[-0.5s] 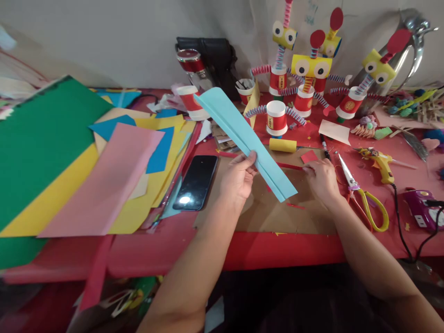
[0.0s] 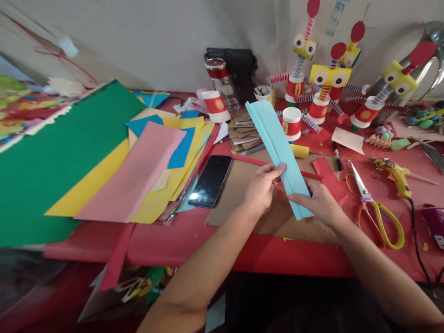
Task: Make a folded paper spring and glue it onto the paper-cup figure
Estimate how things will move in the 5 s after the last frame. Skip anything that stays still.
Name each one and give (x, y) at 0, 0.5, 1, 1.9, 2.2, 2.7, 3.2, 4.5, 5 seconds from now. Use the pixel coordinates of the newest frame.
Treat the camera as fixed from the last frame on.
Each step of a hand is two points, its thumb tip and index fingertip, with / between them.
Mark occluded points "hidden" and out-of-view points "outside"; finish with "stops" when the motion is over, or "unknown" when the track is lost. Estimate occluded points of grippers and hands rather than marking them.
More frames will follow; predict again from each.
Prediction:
light blue paper strip: (280, 157) (274, 182) (277, 184) (282, 232) (299, 217) (299, 212) (297, 210) stops
yellow hot glue gun: (398, 174) (398, 174) (398, 174) (398, 174) (398, 174) (398, 174) (396, 174) (365, 212) (358, 213)
left hand: (288, 163)/(284, 166) (245, 143)/(239, 143) (249, 141)/(244, 145) (300, 223)/(314, 201) (300, 207)/(312, 204) (302, 205)/(312, 204) (302, 202)/(308, 202) stops
right hand: (287, 196)/(290, 188) (290, 216)/(296, 216) (295, 222)/(302, 222) (319, 225)/(314, 208) (314, 220)/(313, 202) (337, 222)/(332, 207) (391, 184)/(398, 183) (355, 225)/(351, 212) (353, 226)/(350, 211)

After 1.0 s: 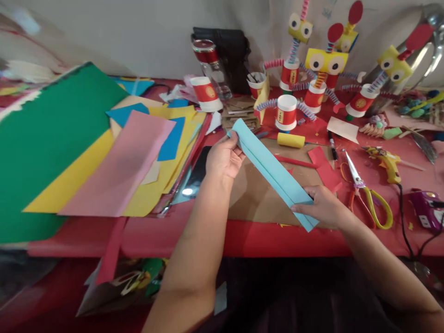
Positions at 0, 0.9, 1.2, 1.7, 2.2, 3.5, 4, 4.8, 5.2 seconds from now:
light blue paper strip: (273, 173) (278, 220) (295, 205) (295, 201) (293, 198) (289, 198) (290, 198) stops
yellow hot glue gun: (388, 161) (388, 161) (388, 161) (388, 161) (386, 161) (357, 196) (351, 197) (339, 200) (391, 166)
left hand: (242, 131)/(238, 134) (296, 210)/(309, 189) (296, 195)/(307, 192) (298, 194)/(307, 193) (298, 191)/(303, 191) (299, 192)/(304, 189) (299, 191)/(304, 189) (295, 191)/(303, 189) (292, 190)/(307, 189)
right hand: (291, 209)/(298, 209) (314, 211)/(310, 196) (309, 208)/(308, 190) (331, 208)/(327, 194) (381, 171)/(387, 170) (348, 209)/(344, 198) (346, 210)/(343, 197) (338, 211)/(336, 209) (387, 172)/(385, 181)

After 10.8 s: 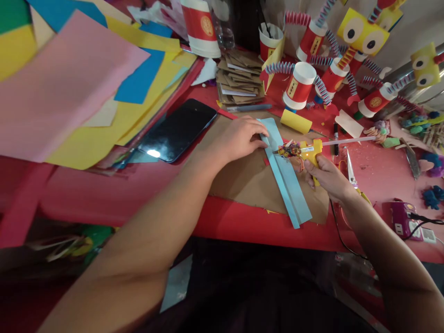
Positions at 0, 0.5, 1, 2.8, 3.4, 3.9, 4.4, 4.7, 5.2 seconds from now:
light blue paper strip: (284, 173) (283, 173) (283, 172) (281, 166) (283, 174) (294, 168) (348, 114) (334, 144) (329, 141)
yellow hot glue gun: (309, 151) (309, 156) (311, 168) (368, 218) (372, 169) (375, 176) stops
left hand: (268, 144)/(272, 138) (271, 147)/(271, 139) (272, 153)/(271, 140) (271, 156)/(271, 141) (262, 140)/(261, 131) (266, 127)/(261, 111) (299, 111)/(294, 114) (316, 141)/(303, 141) (311, 138)/(298, 137)
right hand: (300, 159)/(308, 168) (299, 167)/(310, 173) (304, 181)/(307, 182) (362, 232)/(371, 245) (369, 169)/(370, 168) (276, 170)/(283, 144) (320, 163)/(324, 160) (316, 147)/(311, 144) (325, 145)/(321, 153)

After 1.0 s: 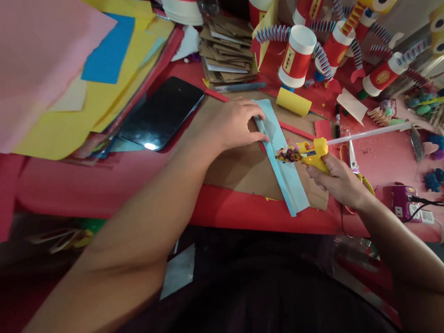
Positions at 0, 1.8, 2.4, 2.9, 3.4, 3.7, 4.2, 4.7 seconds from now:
light blue paper strip: (282, 158) (280, 152) (281, 160) (293, 154) (355, 86) (336, 124) (332, 121) (310, 99)
yellow hot glue gun: (312, 152) (371, 202) (375, 153) (378, 160) stops
left hand: (269, 138)/(267, 124) (268, 141)/(267, 125) (258, 124)/(256, 113) (261, 108)/(254, 89) (297, 85)/(291, 88) (317, 122)/(302, 121) (311, 119)/(296, 118) (281, 97)/(270, 97)
right hand: (304, 167)/(307, 168) (363, 216)/(372, 229) (372, 154)/(372, 152) (274, 156)/(280, 128) (322, 143)/(326, 142) (316, 127)/(311, 125) (327, 125)/(322, 136) (357, 115)/(346, 131)

